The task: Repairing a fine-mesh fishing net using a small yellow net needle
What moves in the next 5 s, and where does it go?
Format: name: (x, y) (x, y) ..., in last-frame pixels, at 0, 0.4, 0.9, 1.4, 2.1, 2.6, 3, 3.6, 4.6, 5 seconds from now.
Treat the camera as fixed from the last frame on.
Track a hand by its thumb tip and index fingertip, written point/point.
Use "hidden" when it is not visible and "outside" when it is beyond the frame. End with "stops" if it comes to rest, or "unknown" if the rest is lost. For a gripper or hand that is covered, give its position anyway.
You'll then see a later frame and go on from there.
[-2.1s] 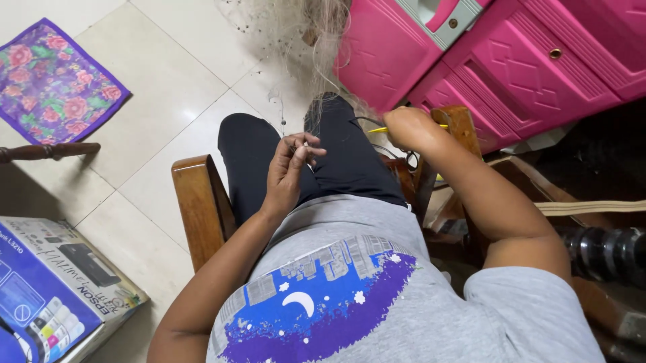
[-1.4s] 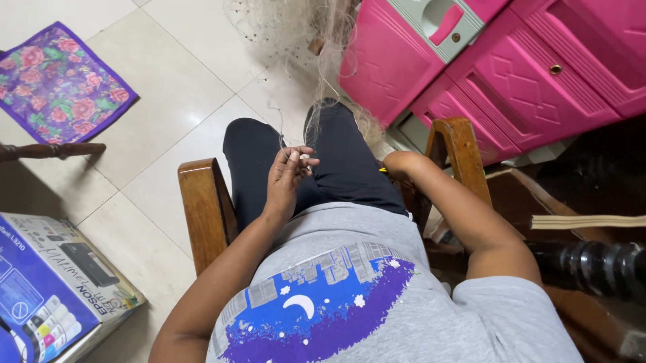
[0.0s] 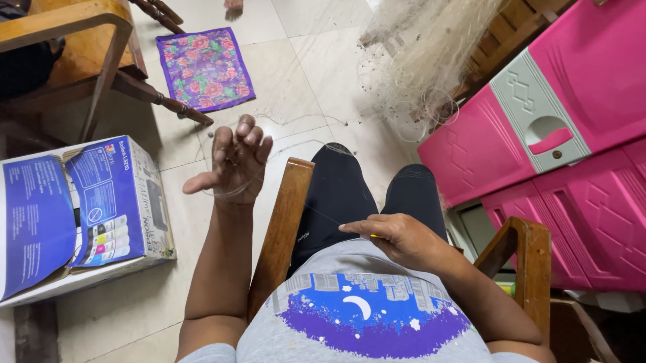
yellow net needle: (378, 237) (380, 246) (425, 216) (420, 173) (405, 177) (386, 181) (373, 190) (381, 185) (361, 184) (367, 225)
fine-mesh fishing net: (409, 71) (411, 67) (409, 77) (420, 80) (419, 94) (417, 91) (420, 92) (425, 94) (422, 94) (419, 91)
left hand: (188, 190)/(222, 159) (212, 192)/(257, 148) (268, 201)/(324, 162) (284, 212)/(321, 147) (292, 223)/(326, 146) (286, 210)/(329, 145) (293, 215)/(332, 144) (288, 215)/(331, 145) (300, 211)/(334, 140) (284, 204)/(302, 130)
right hand: (364, 233)/(342, 228) (366, 242)/(344, 239) (422, 222)/(400, 182) (394, 173)/(385, 171) (377, 173)/(371, 179) (359, 191)/(362, 195) (350, 203)/(350, 189) (365, 191)/(366, 183) (343, 197)/(339, 173) (369, 249)/(364, 250)

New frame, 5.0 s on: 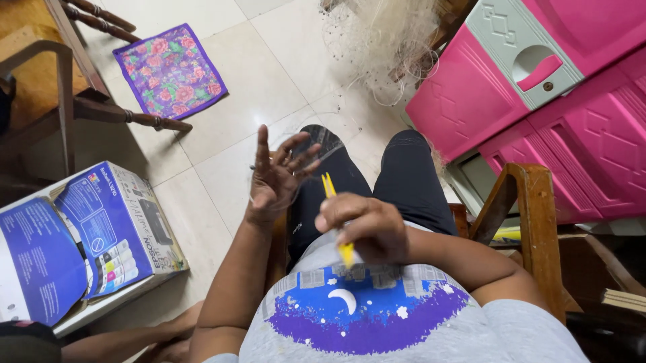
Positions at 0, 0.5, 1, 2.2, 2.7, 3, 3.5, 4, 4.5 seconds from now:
yellow net needle: (338, 220) (355, 252) (350, 254) (343, 244) (314, 254) (365, 196) (354, 184) stops
fine-mesh fishing net: (373, 58) (373, 58) (370, 53) (364, 41) (366, 55) (369, 63) (377, 73) (377, 75) (383, 76)
left hand: (257, 210)/(260, 128) (249, 216)/(251, 129) (249, 223)/(251, 144) (174, 180)/(194, 191) (289, 208)/(261, 190) (335, 232)/(308, 198) (346, 238)/(329, 199) (345, 236)/(327, 200) (341, 247)/(329, 200)
right hand: (343, 246)/(340, 246) (346, 264)/(323, 257) (333, 282)/(313, 285) (325, 271)/(302, 270) (300, 288)/(273, 278) (368, 199)/(347, 198) (353, 188)/(350, 180) (356, 190)/(354, 185) (353, 185)/(351, 181)

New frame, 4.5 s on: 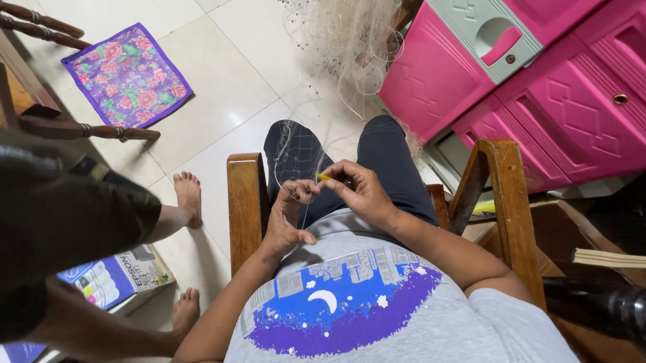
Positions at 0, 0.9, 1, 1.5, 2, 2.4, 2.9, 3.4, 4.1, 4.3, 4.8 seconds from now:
yellow net needle: (327, 178) (347, 178) (346, 178) (345, 178) (381, 232) (383, 244) (339, 224) (314, 219) (305, 231) (304, 231) (332, 236)
fine-mesh fishing net: (338, 66) (336, 63) (335, 63) (334, 66) (331, 63) (331, 58) (332, 58) (323, 60) (328, 63) (329, 63) (330, 58)
left hand: (315, 245)/(300, 199) (292, 235)/(272, 195) (293, 233)/(275, 194) (292, 241)/(286, 191) (302, 200)/(272, 184) (294, 192)/(267, 180) (289, 182)/(263, 173) (279, 182)/(259, 173) (293, 188)/(272, 173) (293, 190)/(273, 174) (304, 192)/(267, 174)
right hand: (322, 181)/(319, 177) (327, 179)/(330, 185) (328, 179)/(329, 186) (326, 180)/(329, 186) (363, 236)/(349, 222) (365, 250)/(350, 238) (321, 245)/(315, 246) (305, 248)/(307, 241) (296, 256)/(298, 252) (296, 255)/(298, 252) (325, 247)/(319, 255)

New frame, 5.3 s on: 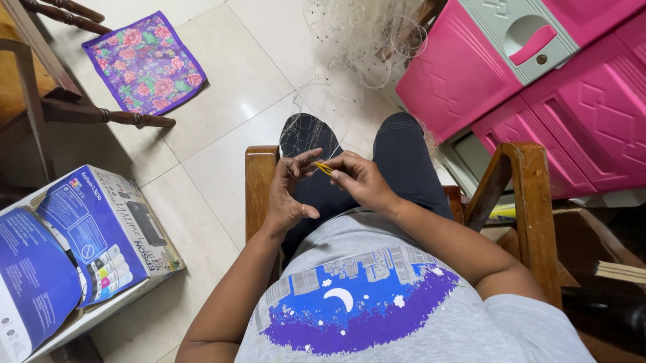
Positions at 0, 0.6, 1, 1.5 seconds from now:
left hand: (317, 221)/(297, 175) (300, 237)/(303, 177) (293, 238)/(305, 175) (283, 235)/(303, 175)

